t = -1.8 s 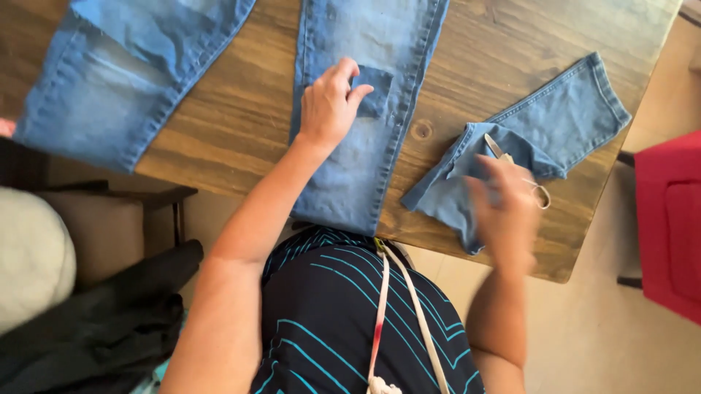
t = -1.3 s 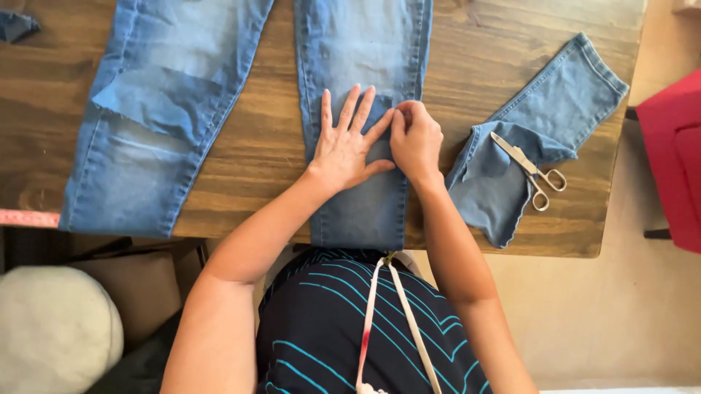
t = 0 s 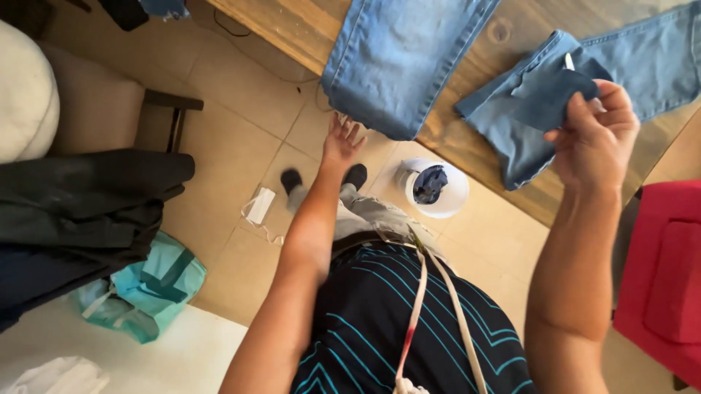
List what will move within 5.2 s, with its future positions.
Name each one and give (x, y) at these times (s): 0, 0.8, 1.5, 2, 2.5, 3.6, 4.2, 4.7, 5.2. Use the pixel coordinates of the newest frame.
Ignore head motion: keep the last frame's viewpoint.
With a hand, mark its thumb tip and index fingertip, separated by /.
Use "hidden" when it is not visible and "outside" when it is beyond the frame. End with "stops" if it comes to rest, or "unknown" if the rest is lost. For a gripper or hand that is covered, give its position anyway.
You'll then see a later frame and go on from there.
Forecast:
faded blue jeans: (405, 49) (405, 49) outside (442, 11) stops
square denim patch: (556, 101) (524, 143) outside outside stops
cut-off denim leg piece: (586, 71) (586, 71) (586, 71) (586, 71) (571, 119) (558, 92) (558, 94) (556, 95) (551, 95)
metal scissors: (571, 66) (571, 66) (571, 66) (577, 119) (562, 170) (564, 171) (562, 152) (548, 147) (542, 149)
left hand: (339, 119)/(337, 110) (329, 117)/(299, 90) (310, 116)/(308, 116) (502, 101)/(505, 76) (536, 111)/(561, 57) (523, 94)/(512, 73) (521, 128)/(497, 72) (524, 129)/(498, 67) (515, 127)/(494, 63)
right hand: (573, 93)/(589, 86) (535, 150)/(546, 150) outside (578, 142)/(602, 125) (575, 184)/(562, 172) (615, 198)/(557, 178) (604, 179)/(550, 167) (575, 177)/(542, 175) (557, 192)/(545, 188)

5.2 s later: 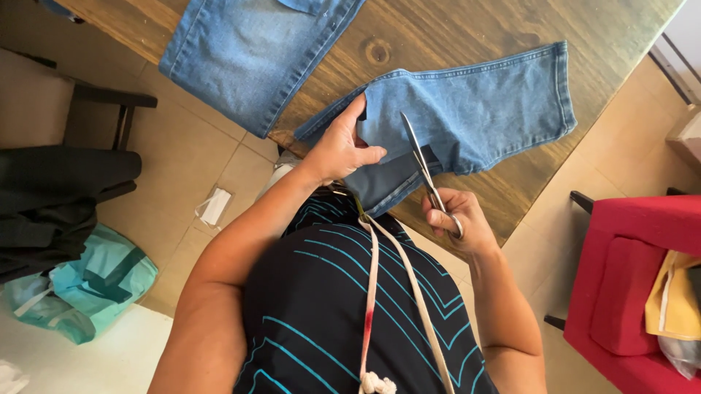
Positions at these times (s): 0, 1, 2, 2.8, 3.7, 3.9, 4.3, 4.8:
cut-off denim leg piece: (449, 118) (444, 119) (461, 103) (526, 106) (483, 57) (479, 57) (482, 105) (570, 169)
metal scissors: (425, 173) (425, 164) (471, 158) (531, 186) (480, 153) (488, 143) (511, 162) (544, 219)
left hand: (391, 151)/(373, 86) (389, 154)/(375, 87) (419, 152)/(455, 101) (479, 155)/(598, 105) (494, 113)/(499, 71) (477, 84)/(473, 72) (485, 100)/(545, 58) (555, 171)/outside
right hand: (424, 218)/(422, 212) (426, 212)/(425, 200) (509, 212)/(466, 187) (536, 261)/(498, 223) (453, 197)/(441, 177) (467, 209)/(446, 181) (514, 250)/(484, 202) (506, 296)/(488, 243)

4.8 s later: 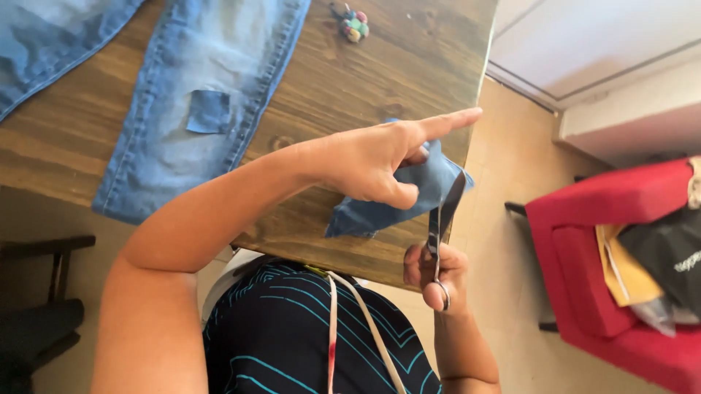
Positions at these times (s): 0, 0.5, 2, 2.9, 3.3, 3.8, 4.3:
cut-off denim leg piece: (411, 186) (389, 192) (353, 207) (344, 214) (344, 214) (339, 187) (424, 53)
metal scissors: (437, 228) (427, 230) (418, 212) (416, 210) (415, 211) (374, 166) (469, 30)
small denim patch: hidden hidden (399, 179) (383, 175) (379, 177) (259, 202) (232, 262)
left hand: (405, 190)/(481, 108) (392, 175)/(483, 140) (396, 190)/(427, 93) (393, 183)/(414, 109) (386, 188)/(410, 115) (268, 197)/(268, 190) (235, 249)/(232, 244)
right hand: (430, 297)/(411, 261) (418, 291)/(415, 269) (411, 273)/(404, 247) (424, 270)/(413, 240) (412, 267)/(414, 245) (355, 194)/(381, 173) (455, 57)/(462, 55)

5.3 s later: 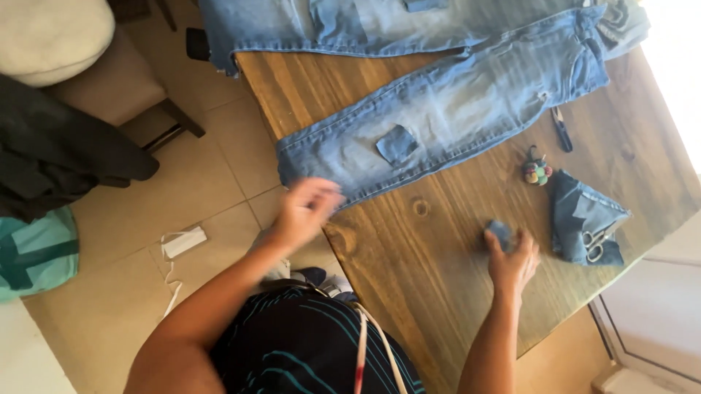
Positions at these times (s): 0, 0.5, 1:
faded blue jeans: (449, 104) (435, 93) (406, 57)
left hand: (344, 198)/(337, 185) (263, 145)/(250, 147) (256, 25)/(243, 15)
right hand: (490, 230)/(512, 230) (433, 185)/(451, 177) (534, 81)/(539, 84)

